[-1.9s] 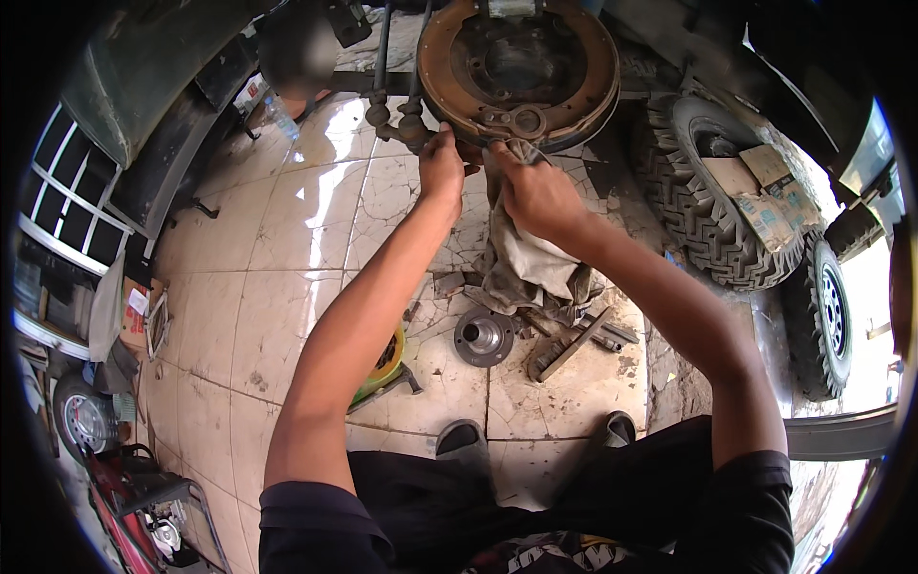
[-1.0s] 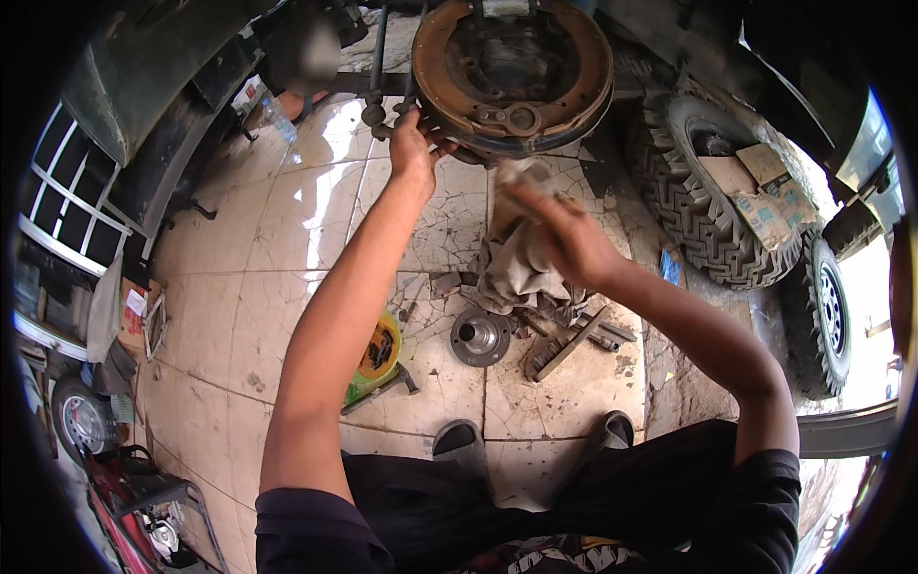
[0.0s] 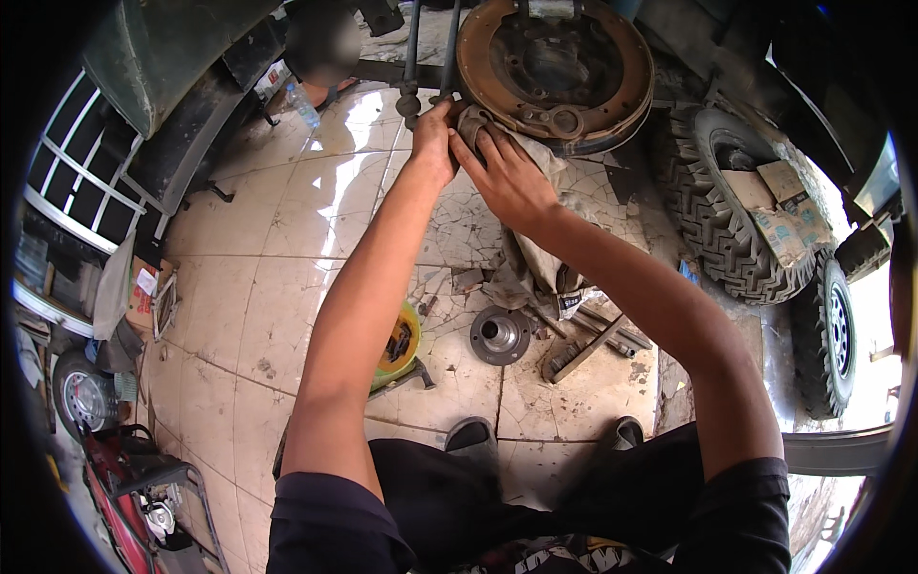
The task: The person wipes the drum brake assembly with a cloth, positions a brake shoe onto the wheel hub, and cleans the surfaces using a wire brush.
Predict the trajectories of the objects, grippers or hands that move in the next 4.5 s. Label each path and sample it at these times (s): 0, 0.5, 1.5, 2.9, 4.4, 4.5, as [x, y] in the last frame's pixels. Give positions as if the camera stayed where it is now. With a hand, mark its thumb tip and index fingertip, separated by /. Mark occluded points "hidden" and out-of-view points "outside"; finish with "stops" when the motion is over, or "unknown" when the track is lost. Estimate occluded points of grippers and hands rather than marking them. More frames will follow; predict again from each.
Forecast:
dirty beige cloth: [545, 258] [545, 265] [555, 245] [533, 255] [530, 244] [534, 245]
left hand: [446, 97]/[470, 96] [461, 92]/[478, 95] [460, 92]/[479, 104] [386, 80]/[456, 85] [433, 74]/[463, 85] [442, 77]/[465, 84]
right hand: [484, 176]/[454, 136] [526, 196]/[489, 156] [584, 224]/[566, 183] [492, 184]/[458, 141] [566, 196]/[537, 155] [583, 195]/[555, 154]

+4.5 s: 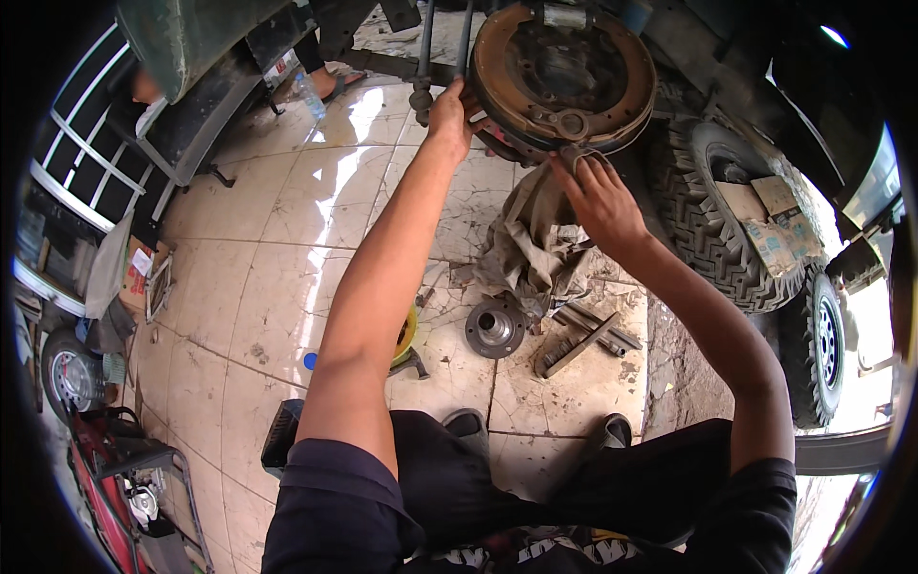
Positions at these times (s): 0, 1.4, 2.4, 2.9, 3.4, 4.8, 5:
dirty beige cloth: [536, 238] [574, 223] [608, 206] [620, 194] [613, 211] [601, 258] [605, 255]
left hand: [458, 75]/[479, 83] [464, 92]/[479, 92] [448, 97]/[455, 91] [467, 64]/[461, 54] [580, 124]/[558, 103] [595, 249]/[617, 226] [581, 244]/[585, 227]
right hand: [584, 195]/[561, 154] [660, 136]/[648, 105] [660, 148]/[653, 106] [688, 125]/[683, 109] [692, 120]/[676, 116] [652, 224]/[646, 214] [671, 220]/[653, 213]

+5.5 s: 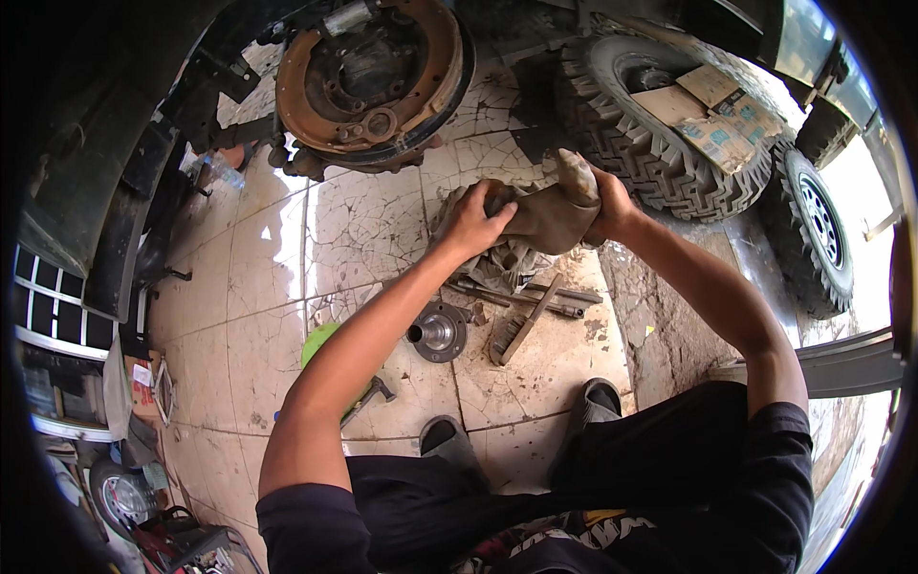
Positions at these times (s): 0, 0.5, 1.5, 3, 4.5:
dirty beige cloth: [539, 221] [523, 232] [502, 231] stops
wooden-handled wire brush: [528, 320] [528, 320] [554, 243] [400, 8] [411, 32]
left hand: [512, 203]/[501, 184] [508, 221]/[498, 211] [447, 136]/[453, 120] [337, 70]/[328, 87] [319, 66]/[316, 73]
right hand: [581, 157]/[553, 164] [570, 243]/[565, 206] [590, 245]/[585, 232] [496, 54]/[468, 4] [499, 88]/[481, 32]

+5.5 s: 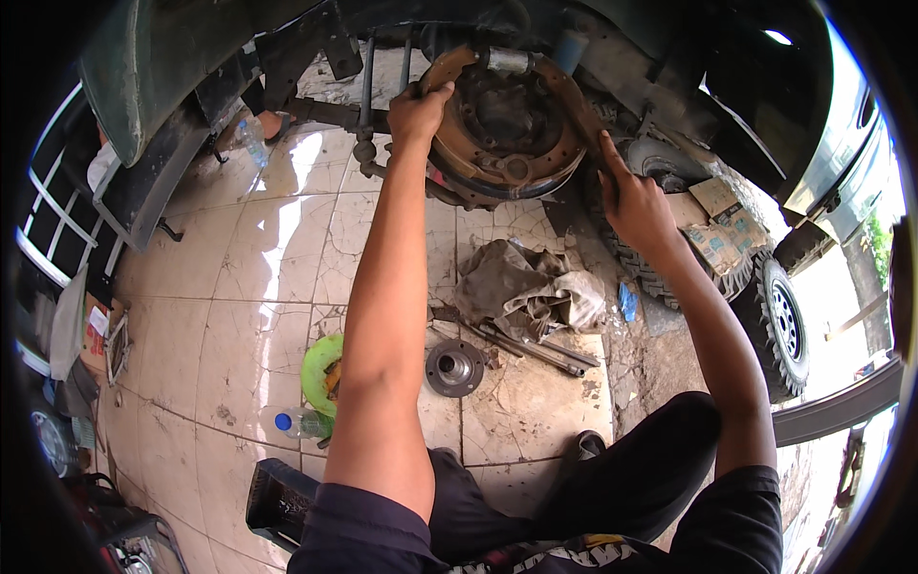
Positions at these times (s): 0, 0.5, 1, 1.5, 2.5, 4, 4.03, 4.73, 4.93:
wooden-handled wire brush: [578, 110] [579, 110] [574, 149] [565, 154] [578, 146] [636, 95] [655, 77] [636, 105] [619, 108]
left hand: [447, 85]/[434, 88] [447, 87]/[431, 88] [445, 87]/[430, 89] [449, 86]/[433, 89] [449, 85]/[431, 88] [443, 83]/[425, 94] [442, 83]/[424, 94] [509, 79]/[505, 68] [552, 124]/[545, 114]
right hand: [606, 173]/[606, 126] [608, 176]/[611, 129] [608, 217]/[606, 164] [602, 224]/[594, 170] [601, 212]/[596, 157] [649, 126]/[655, 88] [662, 113]/[670, 81] [611, 128]/[614, 134] [587, 123]/[589, 128]

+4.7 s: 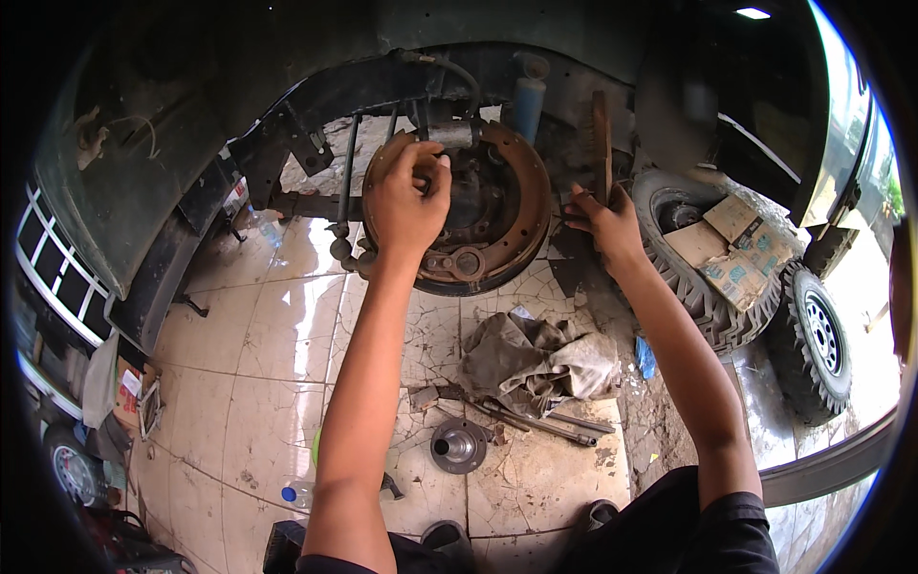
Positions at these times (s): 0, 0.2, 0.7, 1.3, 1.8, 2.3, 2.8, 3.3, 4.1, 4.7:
wooden-handled wire brush: [602, 151] [584, 159] [588, 146] [611, 145] [473, 176] [396, 216] [397, 232] [405, 245] [404, 234] [421, 241]
left hand: [445, 163]/[439, 151] [505, 199]/[499, 187] [533, 170]/[507, 138] [469, 207]/[458, 206] [368, 193]/[384, 194] [364, 190]/[394, 193] stops
right hand: [576, 186]/[585, 189] [547, 187]/[558, 189] [559, 170]/[563, 179] [577, 172]/[577, 180] [491, 215]/[502, 163] [430, 246]/[412, 192] [432, 266]/[413, 212] [444, 265]/[418, 216] [449, 258]/[419, 211] [458, 264]/[430, 220]

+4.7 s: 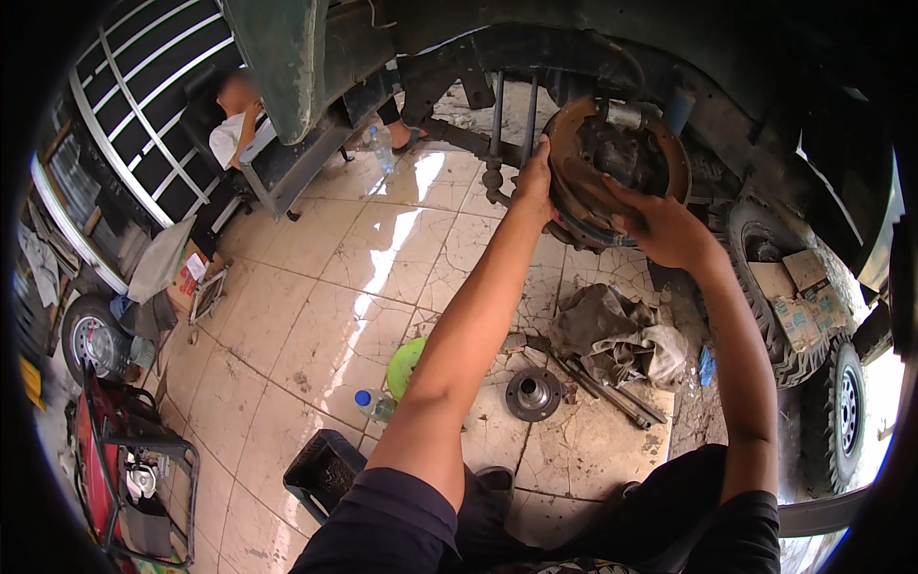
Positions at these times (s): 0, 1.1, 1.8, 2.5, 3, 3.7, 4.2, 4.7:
wooden-handled wire brush: [597, 189] [577, 148] [573, 164] [578, 163] [576, 157] [589, 186] [601, 182] [597, 182]
left hand: [543, 133]/[563, 149] [553, 156]/[569, 151] [541, 154]/[562, 154] [553, 150]/[577, 149] [549, 143]/[572, 146] stops
right hand: [622, 217]/[608, 175] [594, 173]/[593, 130] [590, 194]/[592, 152] [598, 185]/[597, 148] [600, 182]/[594, 143] [627, 216]/[607, 180] [624, 205]/[620, 174] [622, 200]/[615, 172]

